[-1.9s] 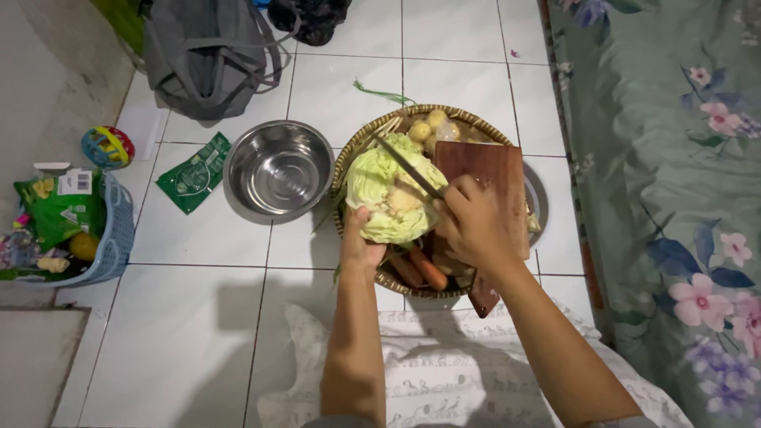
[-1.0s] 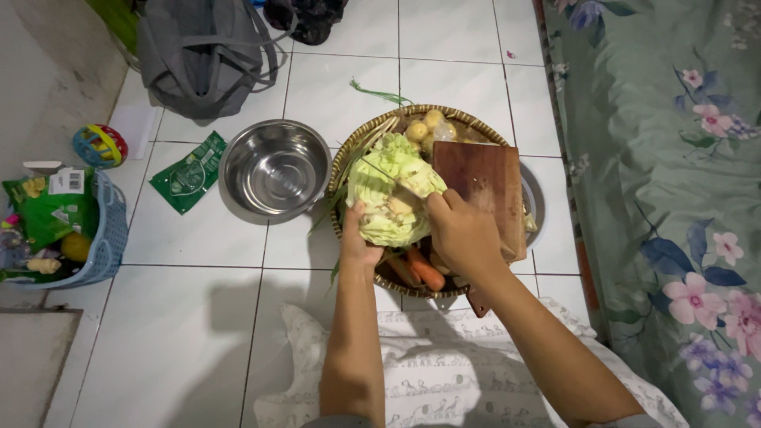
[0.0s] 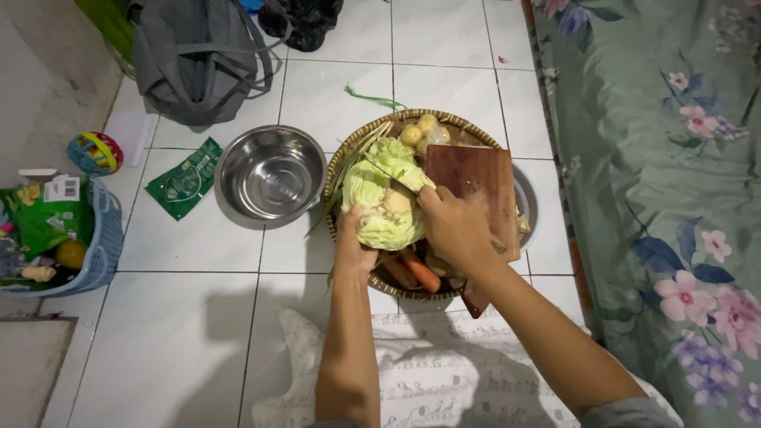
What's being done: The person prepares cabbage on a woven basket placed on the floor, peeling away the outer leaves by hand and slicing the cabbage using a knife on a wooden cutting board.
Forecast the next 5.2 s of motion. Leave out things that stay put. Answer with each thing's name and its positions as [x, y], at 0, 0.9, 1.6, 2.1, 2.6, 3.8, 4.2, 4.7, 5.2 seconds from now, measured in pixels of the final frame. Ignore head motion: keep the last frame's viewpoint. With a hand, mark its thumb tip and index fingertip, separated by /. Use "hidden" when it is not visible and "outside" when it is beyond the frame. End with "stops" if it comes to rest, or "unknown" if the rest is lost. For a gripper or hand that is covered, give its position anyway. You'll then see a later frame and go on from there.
kitchen knife: [407, 188] [411, 180] [456, 122] [439, 94] [493, 76] [562, 160] [540, 220] [537, 225] [541, 245]
head of cabbage: [385, 200] [385, 203] [386, 201] [381, 201] [350, 200] [367, 215] stops
large cabbage leaf: [400, 162] [401, 158] [425, 167] [437, 150] [445, 146] [493, 177] [489, 197] [483, 218] [474, 207]
wooden cutting board: [474, 204] [474, 204] [474, 204] [474, 204] [474, 204] [474, 204] [480, 228] [469, 205] [469, 205]
left hand: [358, 206]/[367, 190] [362, 203]/[360, 189] [354, 210]/[357, 191] [336, 207]/[358, 183] [306, 210]/[325, 183] [471, 166]/[446, 162] [483, 221]/[465, 184] [493, 254]/[493, 243] [486, 238]/[486, 229]
right hand: [422, 209]/[427, 203] [426, 198]/[431, 192] [438, 161]/[444, 166] [445, 131]/[457, 124] [483, 116]/[495, 123] [527, 192]/[528, 191] [523, 233]/[517, 232] [550, 246]/[545, 227] [568, 271]/[552, 249]

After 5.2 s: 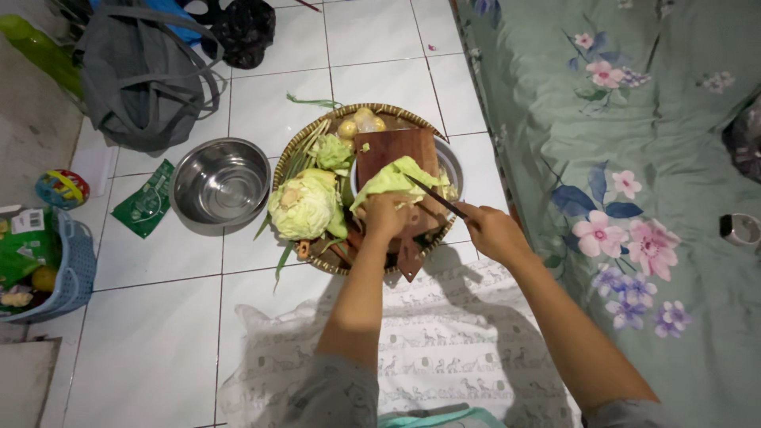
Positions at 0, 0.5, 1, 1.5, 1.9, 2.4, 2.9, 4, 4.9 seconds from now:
kitchen knife: [445, 202] [455, 192] [448, 180] [415, 180] [415, 184] [411, 183] [412, 192] [430, 205] [430, 217]
large cabbage leaf: [396, 182] [371, 176] [408, 193] [409, 191] [409, 192] [420, 186] [423, 184] [389, 160] [350, 109]
left hand: [411, 207]/[411, 200] [410, 183]/[390, 175] [393, 182]/[393, 149] [382, 164]/[383, 151] [389, 163]/[386, 159] [391, 162]/[389, 159] [385, 166]/[384, 164] [353, 146]/[347, 138] [311, 120]/[303, 127]
right hand: [470, 221]/[455, 204] [470, 208]/[464, 195] [457, 200]/[455, 185] [435, 218]/[426, 185] [434, 217]/[425, 184] [430, 214]/[420, 182] [443, 231]/[425, 197] [469, 239]/[445, 210] [450, 238]/[434, 209]

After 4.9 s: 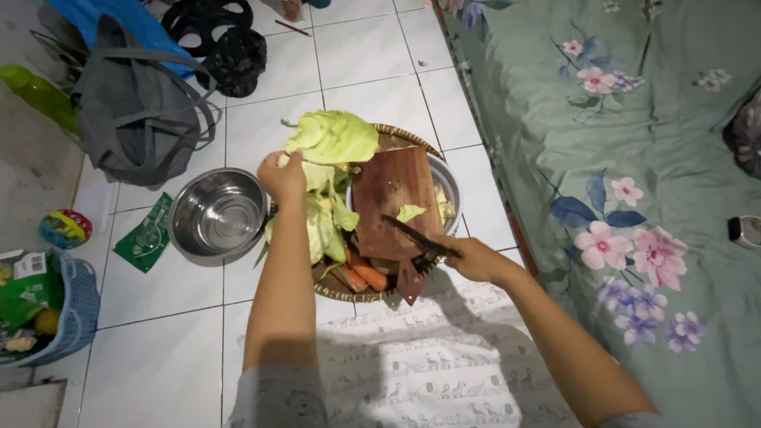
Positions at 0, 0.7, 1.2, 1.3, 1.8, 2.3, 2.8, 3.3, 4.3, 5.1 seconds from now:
kitchen knife: [423, 240] [476, 209] [457, 207] [447, 210] [411, 217] [400, 219] [399, 217] [406, 225] [419, 236] [442, 230]
large cabbage leaf: [334, 138] [408, 196] [358, 165] stops
narrow strip of cabbage leaf: hidden [371, 227] [383, 234] [391, 237] [391, 231] [402, 230] [402, 232] [404, 232] [406, 240] [390, 239]
left hand: [297, 149]/[290, 157] [377, 193]/[370, 193] [372, 198]/[355, 190] [382, 202]/[366, 193] [375, 203]/[369, 200] [377, 209]/[371, 205] [372, 204]/[368, 203] [374, 206]/[370, 203] [386, 224]/[387, 199] [357, 203]/[328, 172]
right hand: [445, 261]/[426, 232] [485, 237]/[482, 204] [468, 233]/[463, 201] [461, 237]/[453, 204] [436, 250]/[415, 219] [428, 247]/[408, 215] [433, 244]/[410, 216] [445, 256]/[418, 223] [465, 265]/[438, 239] [468, 254]/[447, 225]

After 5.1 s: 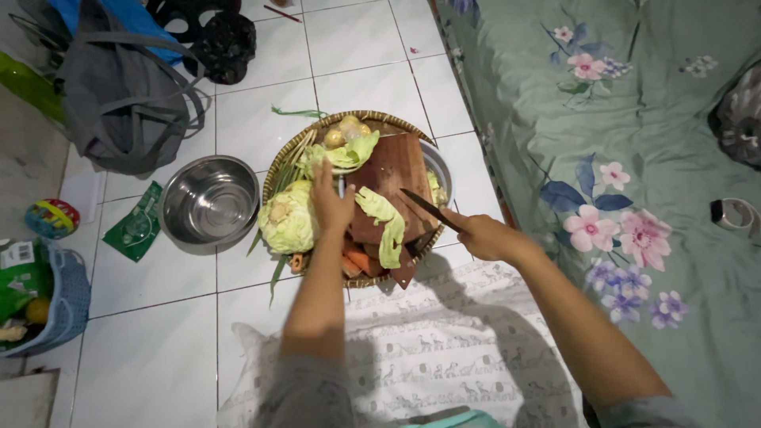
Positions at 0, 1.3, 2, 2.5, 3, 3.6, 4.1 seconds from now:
kitchen knife: [436, 213] [424, 196] [413, 195] [418, 197] [400, 197] [444, 201] [410, 201]
narrow strip of cabbage leaf: [385, 222] [395, 199] [394, 203] [394, 204] [392, 205] [396, 197] [390, 197]
left hand: [353, 187]/[323, 156] [389, 200]/[392, 181] [389, 210]/[391, 189] [389, 203]/[388, 194] [386, 206]/[390, 202] stops
right hand: [462, 236]/[442, 208] [445, 225]/[432, 199] [426, 217]/[419, 191] [436, 226]/[426, 198] [424, 227]/[408, 195] [448, 222]/[449, 195] [435, 234]/[428, 221]

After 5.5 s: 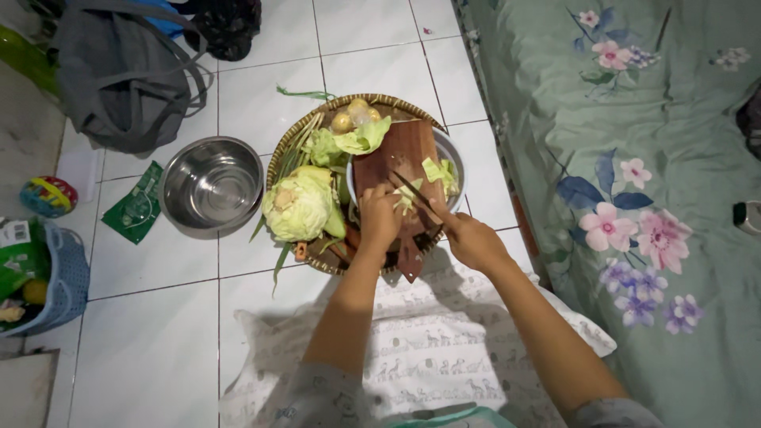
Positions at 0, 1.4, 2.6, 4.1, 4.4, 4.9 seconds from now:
kitchen knife: [421, 199] [444, 191] [432, 193] [410, 205] [455, 183] [450, 186]
left hand: [402, 207]/[402, 198] [395, 194]/[393, 193] [391, 209]/[386, 195] [377, 205]/[361, 185] [380, 204]/[360, 172] [381, 200]/[363, 155]
right hand: [450, 231]/[433, 202] [454, 217]/[451, 190] [441, 217]/[438, 188] [427, 234]/[416, 202] [459, 206]/[461, 175] [459, 194]/[459, 202]

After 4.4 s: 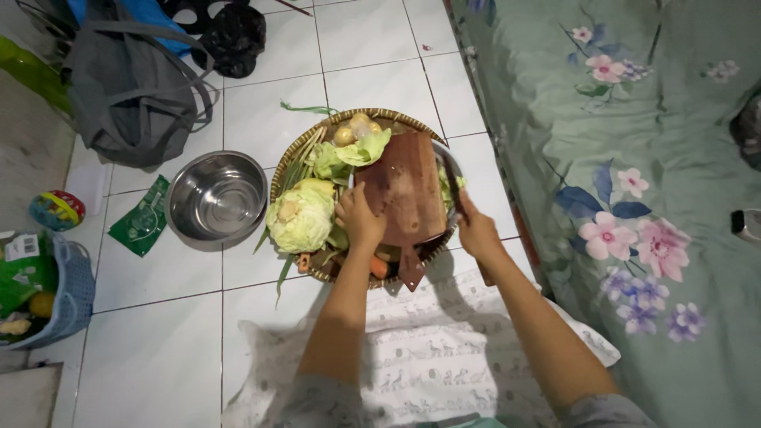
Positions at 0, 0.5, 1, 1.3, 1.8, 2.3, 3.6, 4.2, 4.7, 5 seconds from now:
kitchen knife: [455, 194] [450, 197] [458, 199] [462, 180] [433, 182] [409, 191] [444, 254] [473, 205] [454, 210] [452, 211]
large cabbage leaf: [364, 150] [364, 150] [365, 151] [396, 191] [403, 192] [395, 194] [402, 200] [412, 186] [420, 190] [421, 190]
left hand: [383, 215]/[362, 183] [383, 211]/[365, 167] [384, 181]/[367, 164] [374, 176]/[372, 176] [405, 211]/[383, 173] [399, 210]/[374, 174] [395, 205]/[359, 181] [431, 208]/[422, 190] [414, 212]/[420, 208] [417, 211]/[421, 206]
right hand: [460, 216]/[461, 186] [459, 204]/[460, 212] [470, 201]/[462, 206] [469, 186]/[464, 183] [455, 211]/[441, 180] [433, 220]/[418, 190] [487, 288]/[457, 255] [490, 234]/[479, 202] [489, 233]/[464, 213] [484, 235]/[464, 214]

